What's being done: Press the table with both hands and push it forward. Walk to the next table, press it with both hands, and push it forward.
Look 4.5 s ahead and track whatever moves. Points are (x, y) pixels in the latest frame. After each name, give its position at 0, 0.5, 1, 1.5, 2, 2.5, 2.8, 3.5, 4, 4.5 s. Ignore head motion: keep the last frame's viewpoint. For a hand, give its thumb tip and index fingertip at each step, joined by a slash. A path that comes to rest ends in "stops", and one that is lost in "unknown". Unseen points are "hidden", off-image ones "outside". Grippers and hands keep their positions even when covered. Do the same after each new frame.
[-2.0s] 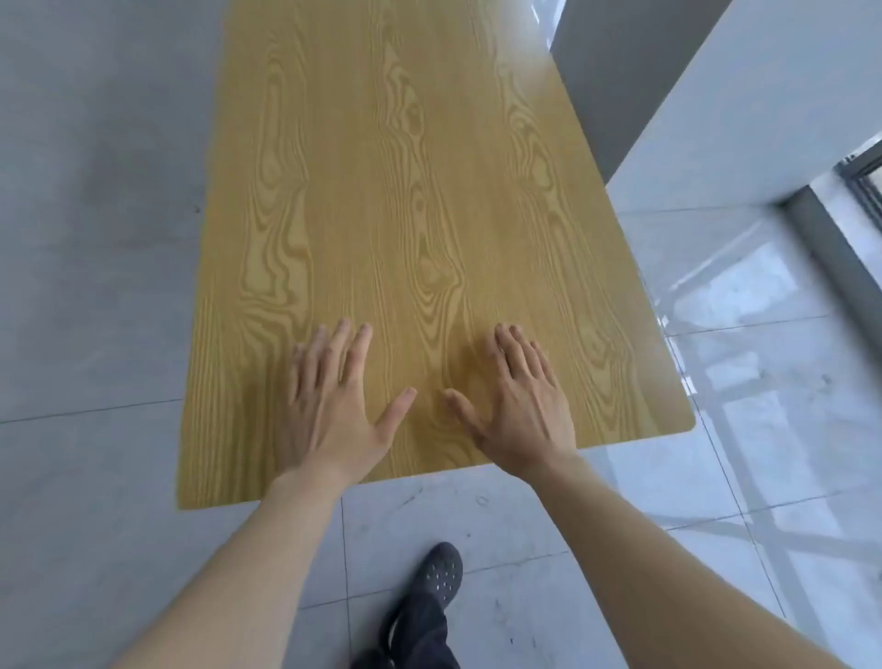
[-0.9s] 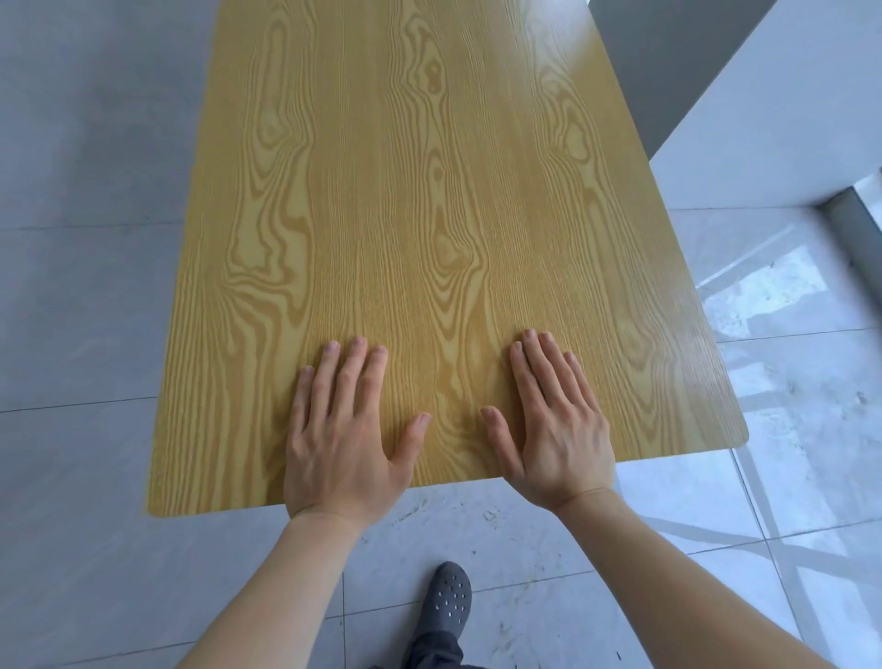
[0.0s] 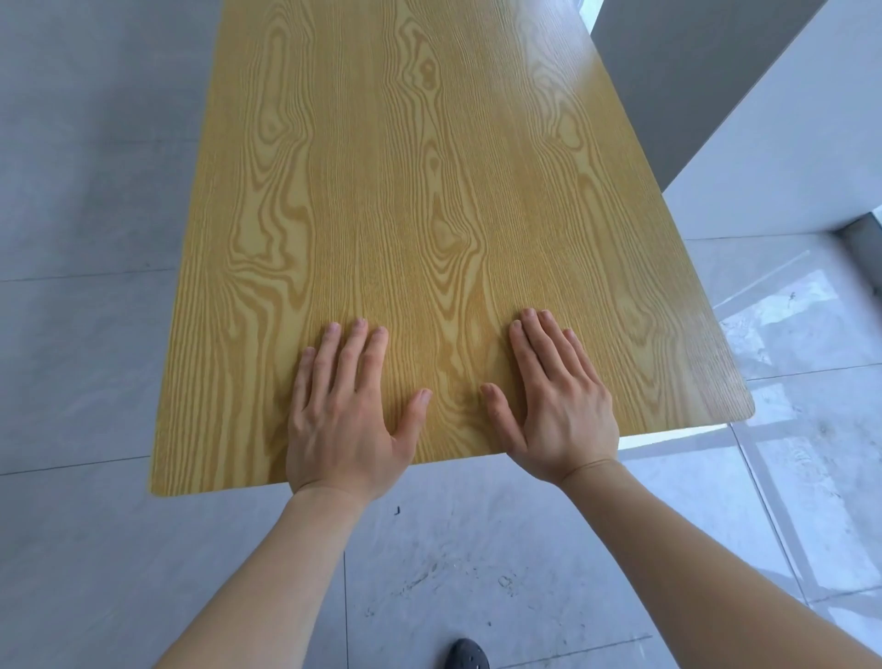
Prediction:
yellow wood-grain table: (425, 200) (422, 168) (424, 152) (502, 145) (502, 145) (502, 145) (502, 145) hidden hidden hidden
left hand: (421, 385)/(373, 330) (417, 339)/(372, 289) (415, 336)/(374, 290) (14, 235)/(50, 221) outside outside outside outside outside outside
right hand: (491, 378)/(526, 323) (485, 332)/(518, 282) (483, 334)/(515, 284) (144, 233)/(226, 191) outside outside outside outside outside outside

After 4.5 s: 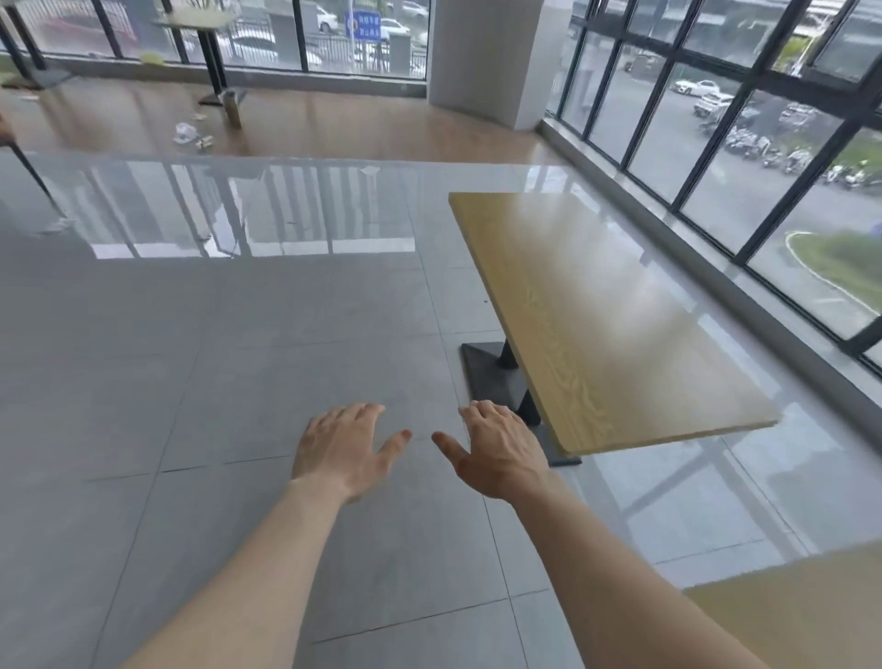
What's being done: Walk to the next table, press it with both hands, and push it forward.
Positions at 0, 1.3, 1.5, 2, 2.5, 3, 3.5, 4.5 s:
yellow wood-grain table: (579, 297) (579, 297) (579, 297) (579, 297) (579, 297) (579, 297) (559, 304) (563, 324)
left hand: (406, 427)/(381, 403) (401, 128)/(393, 133) (415, 123)/(408, 128) (470, 102)/(470, 105) (527, 117)/(537, 124) (523, 154)/(537, 167) (519, 193)/(532, 203) (525, 210)/(537, 219)
right hand: (436, 431)/(465, 409) (410, 135)/(424, 141) (422, 129)/(435, 136) (478, 105)/(489, 115) (526, 122)/(538, 133) (509, 165)/(510, 178) (504, 192)/(497, 206) (503, 210)/(500, 217)

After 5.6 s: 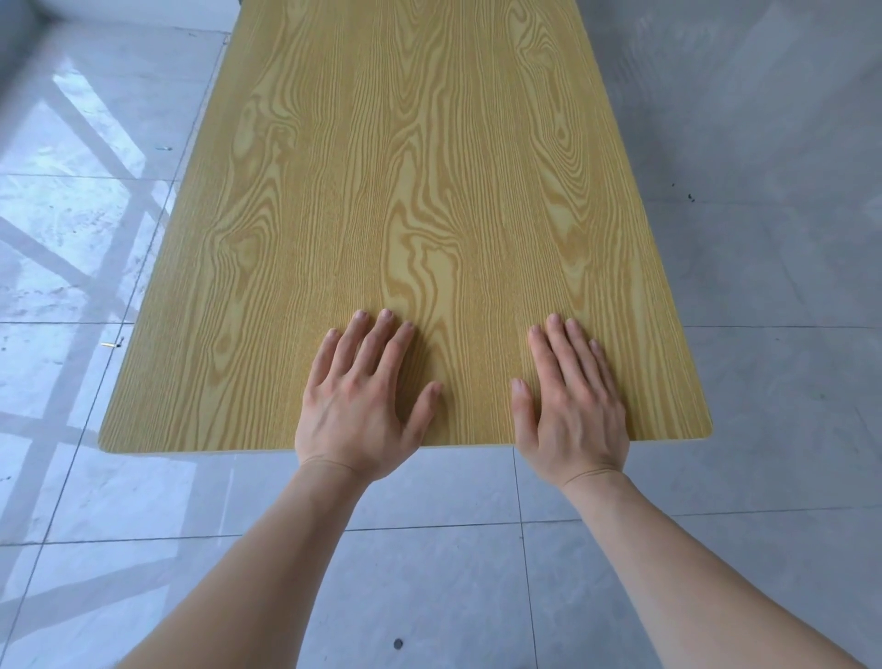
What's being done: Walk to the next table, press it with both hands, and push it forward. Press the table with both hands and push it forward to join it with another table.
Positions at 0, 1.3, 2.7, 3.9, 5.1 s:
yellow wood-grain table: (409, 172) (349, 188) (349, 188) (349, 188) (358, 120)
left hand: (429, 381)/(398, 327) (730, 116)/(644, 103) outside outside outside
right hand: (525, 375)/(545, 328) (795, 117)/(786, 112) outside outside outside

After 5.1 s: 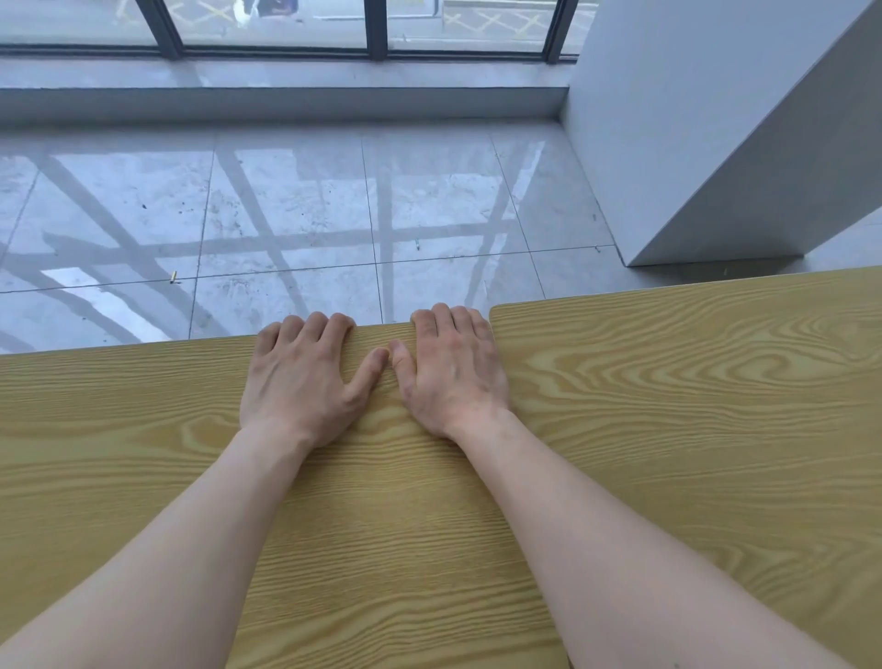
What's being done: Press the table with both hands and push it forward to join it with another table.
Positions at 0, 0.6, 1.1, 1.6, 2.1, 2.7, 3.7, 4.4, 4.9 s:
yellow wood-grain table: (207, 503) (171, 532) outside outside outside outside (202, 510) (183, 523) (250, 631)
left hand: (379, 349)/(346, 333) (378, 393)/(351, 342) outside outside outside outside (379, 351)/(344, 308) (388, 355)/(348, 311) (609, 477)/(546, 387)
right hand: (399, 340)/(423, 329) (399, 371)/(424, 324) outside outside outside outside (397, 343)/(416, 297) (400, 350)/(418, 300) (720, 474)/(756, 388)

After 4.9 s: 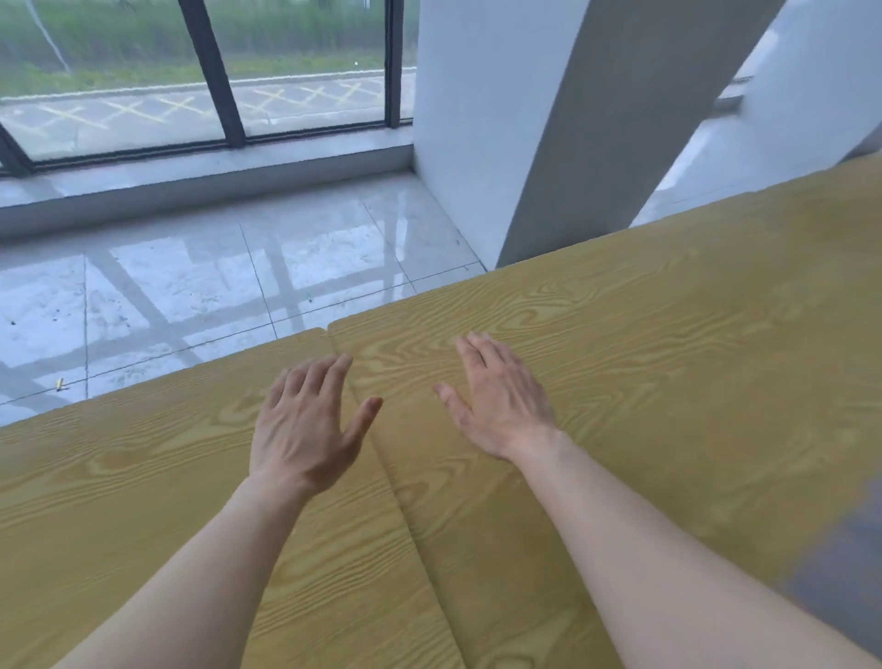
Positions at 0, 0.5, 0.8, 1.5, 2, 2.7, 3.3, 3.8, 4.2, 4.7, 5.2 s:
yellow wood-grain table: (848, 228) (848, 228) (848, 228) (848, 228) (848, 228) (833, 255) (805, 259) (819, 272) (819, 272) (819, 272) (797, 279)
left hand: (375, 395)/(347, 359) outside outside outside outside outside outside outside outside/(876, 185) (797, 180)/(767, 171) (781, 185)/(755, 196)
right hand: (440, 377)/(464, 327) outside outside outside outside outside outside outside outside (802, 175)/(789, 169) (779, 179)/(780, 191)

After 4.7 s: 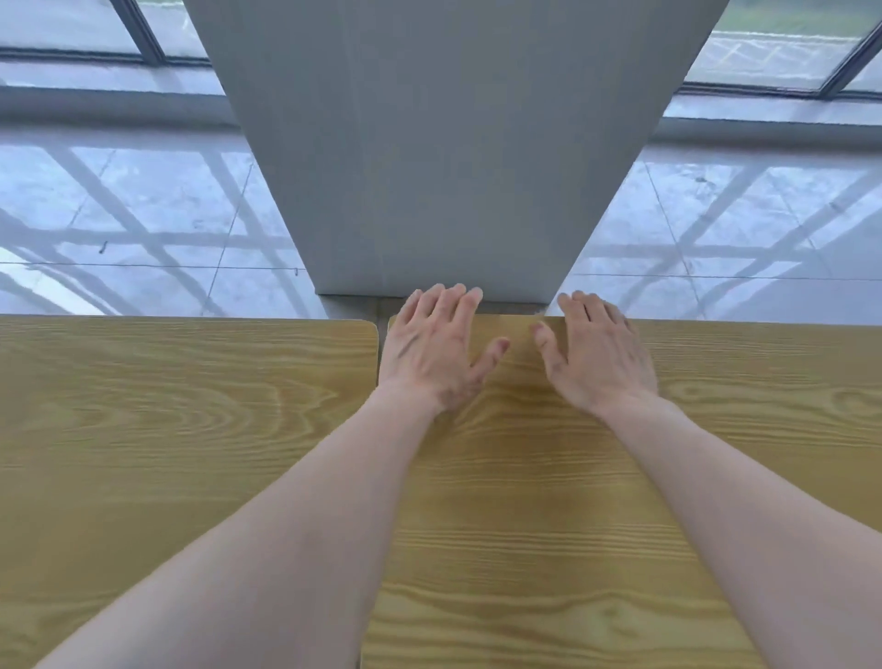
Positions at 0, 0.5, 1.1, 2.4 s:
yellow wood-grain table: (661, 510) (635, 516) (631, 519) outside
left hand: (500, 336)/(472, 288) (491, 331)/(453, 332) (482, 328)/(445, 337) (400, 534)/(375, 452)
right hand: (541, 326)/(567, 299) (519, 315)/(550, 339) (517, 320)/(547, 346) (472, 519)/(511, 456)

